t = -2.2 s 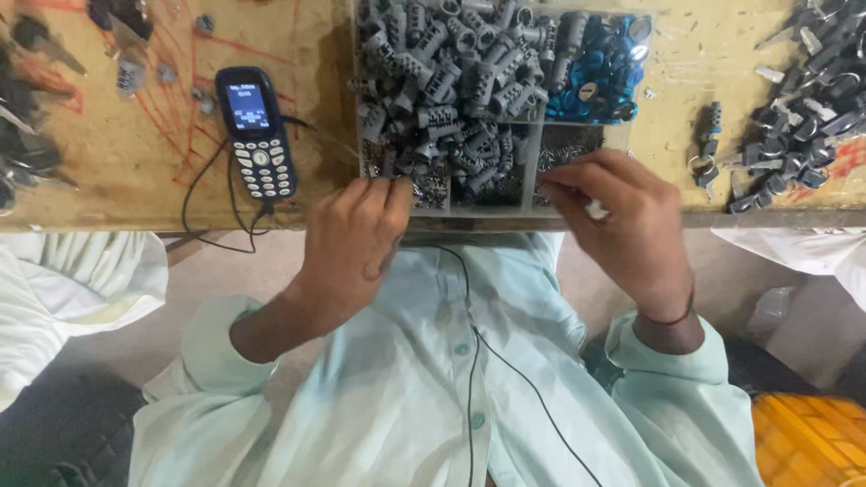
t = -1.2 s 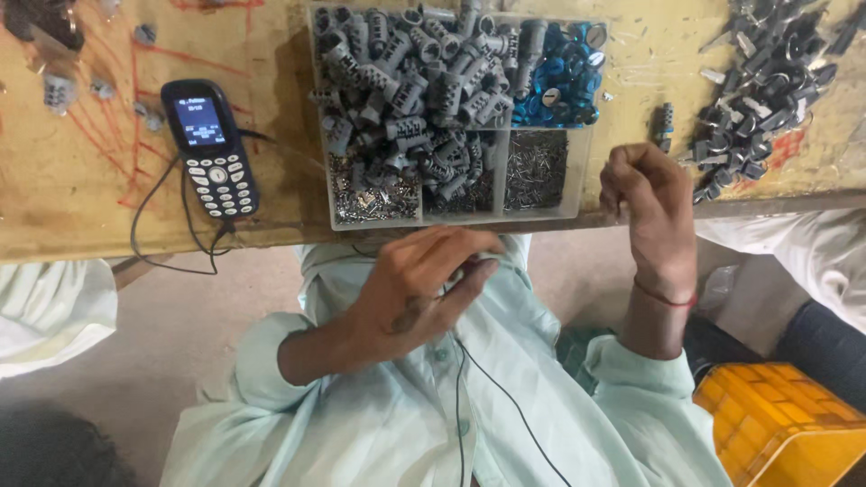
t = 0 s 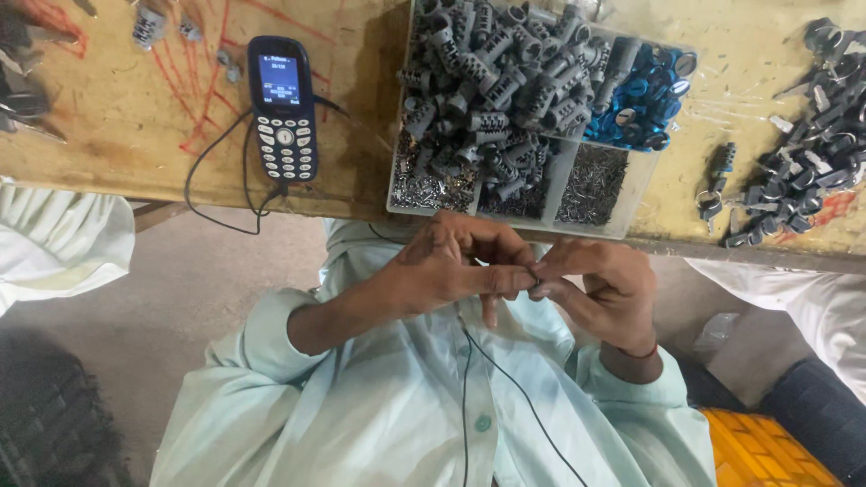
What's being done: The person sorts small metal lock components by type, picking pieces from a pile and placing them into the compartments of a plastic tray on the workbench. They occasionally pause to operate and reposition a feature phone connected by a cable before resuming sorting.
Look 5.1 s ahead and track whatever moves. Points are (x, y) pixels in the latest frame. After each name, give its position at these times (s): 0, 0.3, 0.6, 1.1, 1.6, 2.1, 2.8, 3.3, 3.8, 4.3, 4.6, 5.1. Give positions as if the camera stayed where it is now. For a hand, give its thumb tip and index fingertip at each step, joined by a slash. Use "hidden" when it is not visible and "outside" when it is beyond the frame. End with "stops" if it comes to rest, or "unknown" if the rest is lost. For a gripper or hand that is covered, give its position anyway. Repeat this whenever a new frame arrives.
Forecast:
black keys on a ring with a blue-capped lock cylinder: (716, 189) (716, 189) (716, 189) (716, 189) (716, 189) (716, 189) (716, 189) (716, 189) (716, 189) (716, 189) (733, 220) (624, 227)
grey slotted lock cylinder: hidden hidden hidden (586, 147) (537, 256) (530, 254) (544, 251) (526, 241) (530, 250) (542, 268) (550, 262) (533, 262)
shiny blue lock cap: hidden hidden hidden hidden hidden hidden hidden hidden (535, 252) (548, 270) (557, 264) (542, 264)
left hand: (522, 279)/(533, 270) (512, 273)/(519, 267) (511, 250)/(514, 242) (515, 259)/(518, 249) (519, 264)/(512, 259) (515, 257)/(501, 259) (526, 263)/(528, 241) (520, 258)/(529, 250) (531, 257)/(547, 230) (536, 276)/(556, 248) (551, 277)/(574, 246) (531, 273)/(556, 241)
right hand: (537, 286)/(551, 270) (539, 265)/(555, 236) (578, 167)/(589, 147) (572, 164)/(594, 152) (528, 262)/(544, 239) (541, 255)/(529, 236) (554, 221)/(562, 195) (600, 237)/(591, 219) (538, 252)/(549, 229) (619, 255)/(634, 225) (717, 217)/(740, 207) (568, 263)/(620, 256)

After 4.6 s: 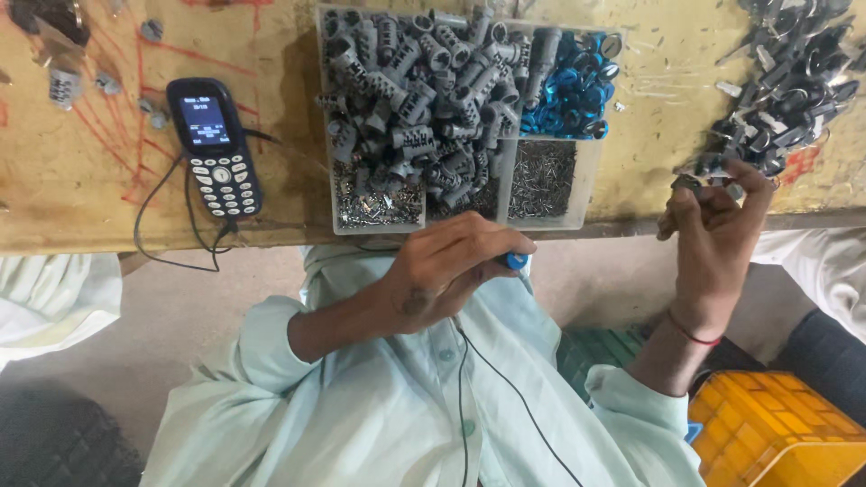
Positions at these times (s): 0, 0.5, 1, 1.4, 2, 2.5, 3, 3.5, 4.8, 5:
black keys on a ring with a blue-capped lock cylinder: (695, 189) (573, 216) (559, 216) (545, 235) (535, 246) (511, 300) hidden hidden hidden hidden
left hand: (514, 273)/(527, 241) (495, 270)/(510, 237) (493, 264)/(507, 235) (513, 273)/(514, 249) (507, 289)/(506, 259) (488, 305)/(485, 289) (377, 213)/(385, 198) (404, 227)/(398, 216) (475, 258)/(480, 248) (475, 247)/(480, 238)
right hand: (684, 187)/(706, 173) (535, 255)/(581, 242) (535, 249)/(570, 238) (528, 263)/(557, 259) (526, 270)/(532, 242) (524, 339)/(507, 269) (494, 211)/(501, 201) (494, 200)/(498, 189) (499, 247)/(507, 227) (536, 201)/(544, 189)

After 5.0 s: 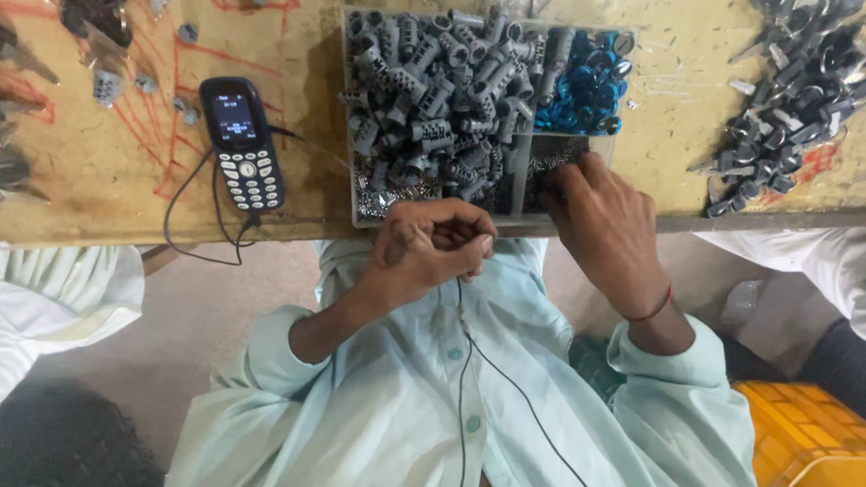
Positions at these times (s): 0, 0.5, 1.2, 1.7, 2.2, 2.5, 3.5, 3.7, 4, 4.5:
left hand: (489, 244)/(494, 236) (495, 253)/(498, 243) (491, 257)/(495, 245) (489, 274)/(494, 271) (494, 269)/(498, 261) (495, 270)/(498, 261) (498, 264)/(489, 257) (498, 264)/(485, 261) (494, 259)/(484, 259) (499, 268)/(500, 241)
right hand: (549, 200)/(557, 188) (588, 192)/(589, 184) (511, 255)/(521, 244) (516, 203)/(519, 181) (517, 197)/(522, 169) (515, 170)/(527, 147) (511, 252)/(514, 233) (510, 252)/(515, 232) (517, 253)/(507, 236) (507, 247)/(506, 213)

